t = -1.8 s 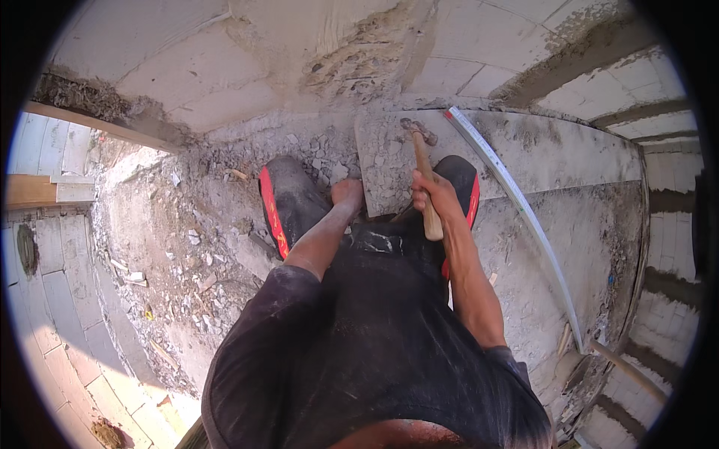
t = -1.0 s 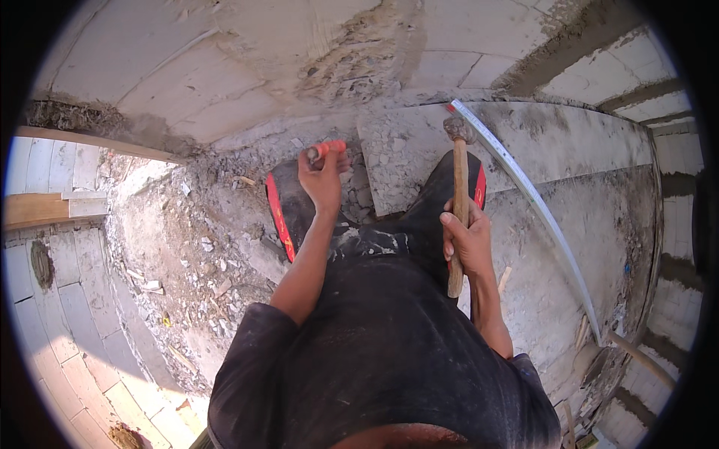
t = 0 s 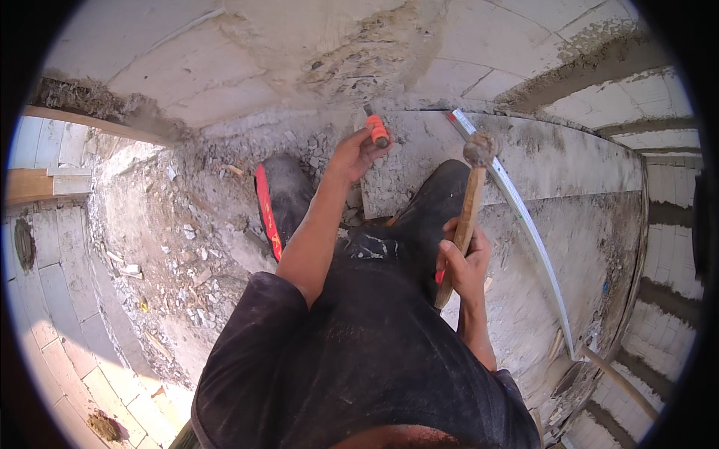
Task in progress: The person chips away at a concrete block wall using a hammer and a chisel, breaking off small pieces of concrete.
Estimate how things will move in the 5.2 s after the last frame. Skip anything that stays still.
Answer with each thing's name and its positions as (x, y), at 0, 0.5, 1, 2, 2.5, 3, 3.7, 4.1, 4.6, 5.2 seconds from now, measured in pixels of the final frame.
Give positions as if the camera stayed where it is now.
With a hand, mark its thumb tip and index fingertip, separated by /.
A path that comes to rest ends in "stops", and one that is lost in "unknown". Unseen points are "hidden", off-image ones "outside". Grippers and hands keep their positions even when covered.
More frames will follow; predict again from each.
wooden-handled hammer: (471, 204) (452, 202) (462, 192) (479, 155) (453, 120) (483, 130) (468, 136) (473, 163) (517, 177) (541, 170)
orange-handled chisel: (375, 126) (377, 114) (376, 107) (384, 91) (385, 88) (394, 87) (392, 117) (380, 114) (404, 121) (456, 108)
left hand: (367, 123)/(378, 124) (371, 111)/(382, 115) (371, 102)/(380, 107) (376, 85)/(386, 90) (382, 79)/(390, 83) (392, 83)/(401, 86) (391, 113)/(400, 122) (376, 112)/(387, 113) (400, 111)/(413, 118) (452, 96)/(461, 105)
right hand: (443, 240)/(447, 227) (446, 229)/(455, 211) (441, 219)/(450, 196) (446, 158)/(450, 150) (442, 131)/(448, 148) (467, 142)/(464, 160) (453, 150)/(444, 169) (457, 172)/(448, 186) (509, 180)/(493, 193) (532, 175)/(518, 184)

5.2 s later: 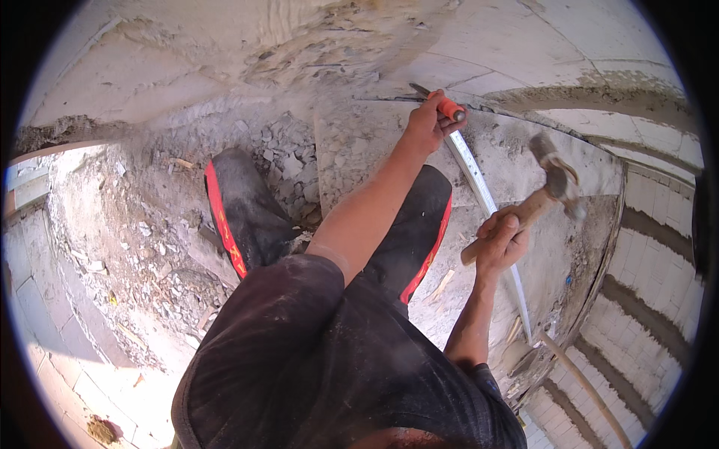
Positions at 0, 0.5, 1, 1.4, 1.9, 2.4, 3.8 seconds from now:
wooden-handled hammer: (528, 210) (539, 187) (501, 154) (523, 156) (544, 178) (527, 177) (490, 142)
orange-handled chisel: (440, 103) (444, 93) (447, 90) (447, 84) (443, 109) (430, 96) (435, 83)
left hand: (438, 89)/(448, 99) (436, 81)/(449, 90) (441, 76)/(458, 85) (441, 69)/(456, 78) (445, 98)/(453, 105) (428, 83)/(437, 95) (429, 72)/(442, 80)
right hand: (516, 217)/(498, 215) (520, 179)/(499, 183) (501, 155)/(494, 172) (517, 144)/(506, 163) (537, 174)/(518, 191) (519, 180)/(502, 198) (485, 135)/(482, 158)

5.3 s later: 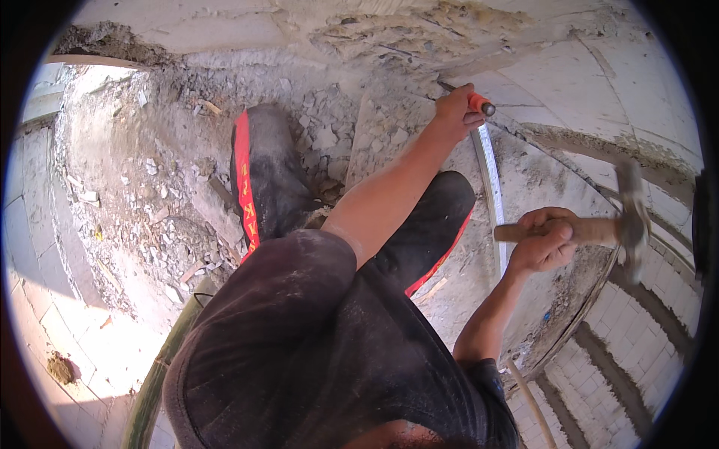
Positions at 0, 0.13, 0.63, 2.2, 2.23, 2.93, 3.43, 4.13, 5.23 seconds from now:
wooden-handled hammer: (584, 231) (548, 198) (520, 168) (444, 229) (443, 238) (456, 224) (502, 264) (452, 153) (513, 161)
orange-handled chisel: (471, 99) (476, 99) (470, 95) (372, 155) (373, 157) (344, 86) (368, 62) (380, 52) (360, 37)
left hand: (471, 86)/(475, 99) (475, 85)/(480, 99) (469, 81)/(475, 93) (370, 158)/(379, 163) (372, 160)/(380, 165) (343, 78)/(353, 81) (364, 51)/(374, 58) (373, 36)/(385, 45) (357, 25)/(371, 34)
right hand: (561, 217)/(543, 210) (542, 193)/(524, 194) (515, 167)/(507, 183) (434, 234)/(432, 243) (435, 238)/(432, 249) (445, 228)/(437, 237) (484, 268)/(463, 228) (431, 145)/(419, 161) (490, 184)/(484, 163)

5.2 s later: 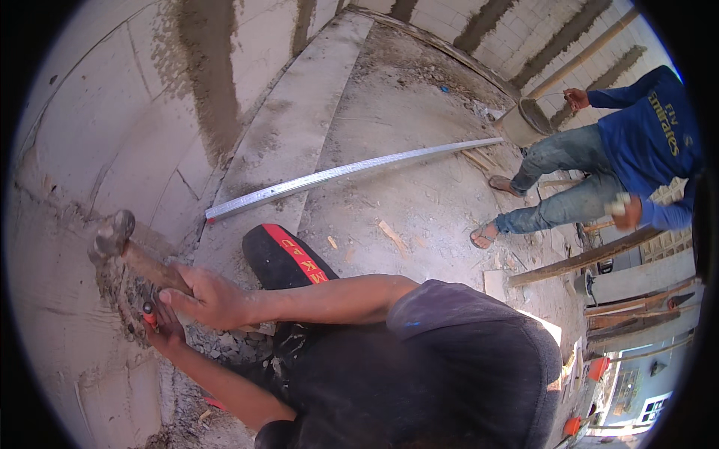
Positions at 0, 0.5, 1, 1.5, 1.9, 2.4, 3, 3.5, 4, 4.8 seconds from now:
wooden-handled hammer: (157, 272) (169, 263) (187, 252) (193, 293) (191, 298) (182, 280) (175, 295) (172, 286) (169, 268) (220, 283)
orange-handled chisel: (148, 314) (156, 307) (153, 302) (156, 303) (151, 308) (152, 307) (150, 313) (151, 311) (148, 310) (179, 316)
left hand: (139, 319)/(148, 304) (147, 316)/(154, 303) (145, 309)/(149, 299) (147, 304)/(150, 297) (143, 310)/(146, 300) (146, 314)/(151, 302) (145, 319)/(149, 308) (144, 317)/(149, 304) (140, 318)/(144, 306) (173, 317)/(183, 310)
right hand: (165, 299)/(171, 284) (162, 278)/(167, 281) (176, 260)/(185, 273) (192, 306)/(205, 303) (187, 306)/(204, 304) (181, 300)/(199, 304) (170, 305)/(188, 311) (170, 298)/(192, 301) (165, 282)/(180, 287) (219, 295)/(238, 300)

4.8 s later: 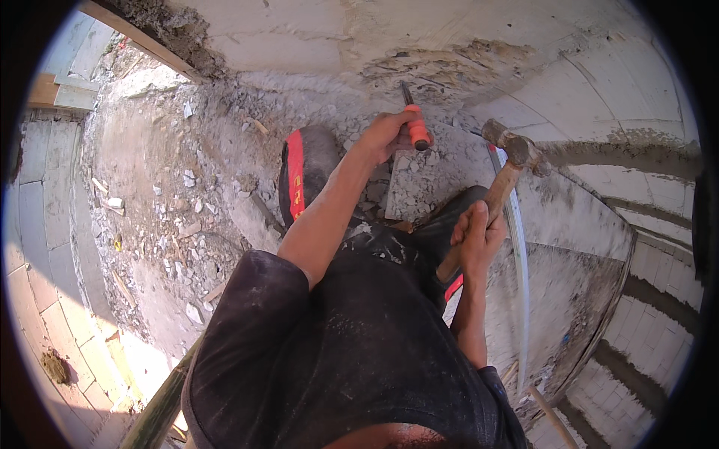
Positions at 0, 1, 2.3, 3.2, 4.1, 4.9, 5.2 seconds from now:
wooden-handled hammer: (494, 202) (478, 174) (518, 197) (469, 161) (512, 168) (498, 165) (456, 151)
orange-handled chisel: (413, 119) (418, 102) (429, 94) (417, 96) stops
left hand: (415, 113)/(417, 123) (412, 84)/(424, 95) (421, 81)/(430, 90) (409, 85)/(418, 93) stops
right hand: (483, 200)/(472, 216) (459, 184)/(465, 183) (507, 181)/(487, 187) (464, 161)/(453, 183) (501, 171)/(477, 182) (482, 164)/(468, 187) (458, 152)/(451, 164)

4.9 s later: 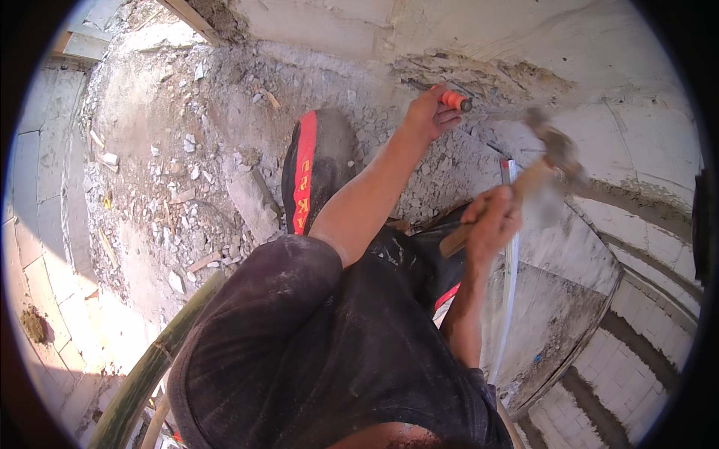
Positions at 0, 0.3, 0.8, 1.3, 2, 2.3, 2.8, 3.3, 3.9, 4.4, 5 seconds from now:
wooden-handled hammer: (517, 191) (476, 166) (524, 193) (548, 216) (500, 209) (496, 212) (506, 218) (513, 232) (455, 167) (501, 220) (468, 198)
orange-handled chisel: (446, 97) (441, 97) (440, 94) (436, 104) (413, 110) (412, 109) (414, 111) (410, 102) (422, 92) (420, 110) (428, 95)
left hand: (442, 84)/(450, 94) (437, 86)/(446, 97) (438, 83)/(445, 93) (435, 94)/(439, 102) (418, 102)/(417, 113) (417, 100)/(416, 111) (417, 101)/(417, 109) (411, 89)/(415, 99) (423, 83)/(429, 94) (424, 105)/(422, 114) (429, 87)/(433, 97)
right hand: (503, 187)/(483, 205) (479, 168)/(469, 177) (507, 184)/(483, 198) (534, 203)/(512, 208) (486, 210)/(469, 224) (485, 212)/(468, 223) (493, 218)/(475, 226) (498, 230)/(476, 225) (452, 160)/(439, 178) (496, 221)/(473, 229) (483, 210)/(457, 208)

